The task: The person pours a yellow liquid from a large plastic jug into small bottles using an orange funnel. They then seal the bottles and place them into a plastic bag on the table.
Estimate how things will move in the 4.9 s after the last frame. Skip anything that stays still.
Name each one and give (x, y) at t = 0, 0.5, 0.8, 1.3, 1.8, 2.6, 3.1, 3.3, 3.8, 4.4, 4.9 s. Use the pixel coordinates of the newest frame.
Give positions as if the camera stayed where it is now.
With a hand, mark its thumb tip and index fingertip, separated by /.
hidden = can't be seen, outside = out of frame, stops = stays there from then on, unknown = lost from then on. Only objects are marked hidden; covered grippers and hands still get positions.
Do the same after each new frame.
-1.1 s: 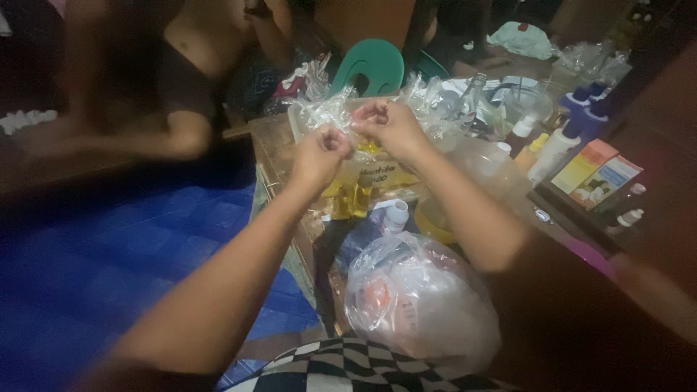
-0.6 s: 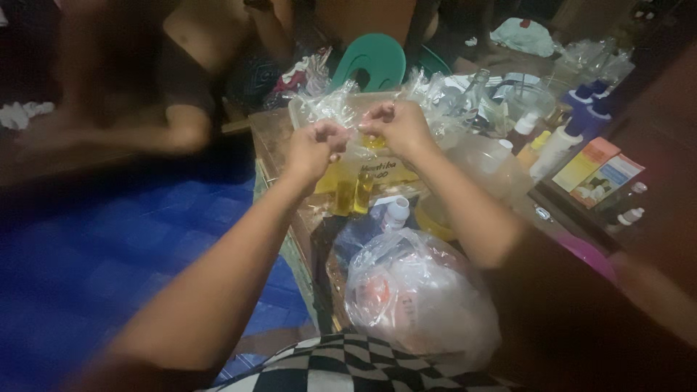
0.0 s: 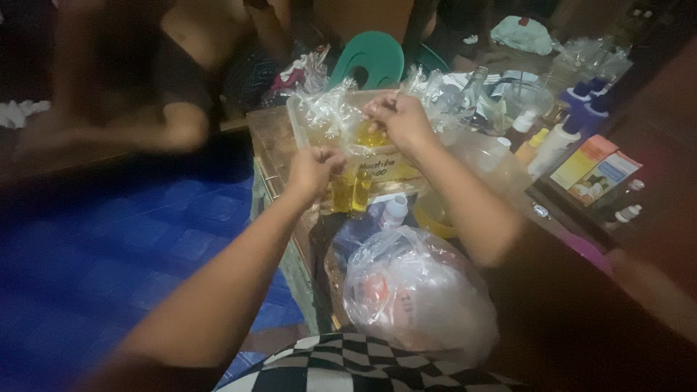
left hand: (343, 160)/(344, 160) (347, 144)/(348, 142) (353, 145)/(344, 143) (352, 148)/(343, 142) (350, 130)/(351, 123) (356, 130)/(346, 122) (352, 141)/(353, 141) (352, 144)/(344, 142) (351, 140)/(342, 140) (350, 127)/(347, 126) (364, 126)/(353, 110)
right hand: (367, 114)/(365, 111) (355, 131)/(354, 138) (359, 133)/(363, 124) (364, 116)/(364, 114) (365, 122)/(368, 109) (363, 137)/(363, 127) (367, 120)/(365, 115) (370, 124)/(369, 119) (371, 124)/(370, 118) (368, 123)/(367, 113) (363, 134)/(356, 126)

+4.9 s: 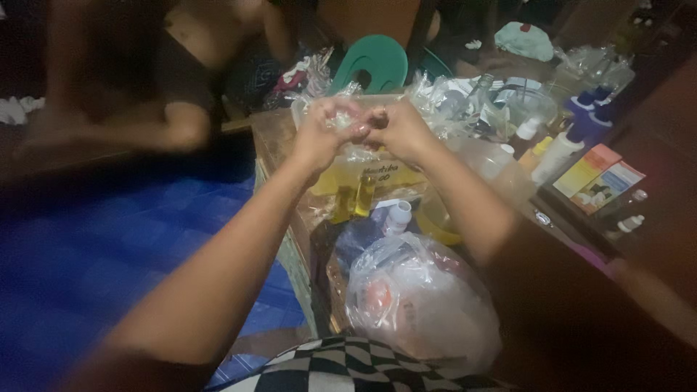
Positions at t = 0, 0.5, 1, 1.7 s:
clear plastic pouches of yellow oil: (354, 191) (352, 192) (350, 190) (350, 165)
left hand: (365, 128)/(353, 113) (366, 140)/(367, 156) (354, 144)/(356, 161) (330, 93)/(340, 97)
right hand: (363, 137)/(356, 128) (361, 127)/(359, 126) (369, 105)/(371, 105) (343, 191)/(361, 141)

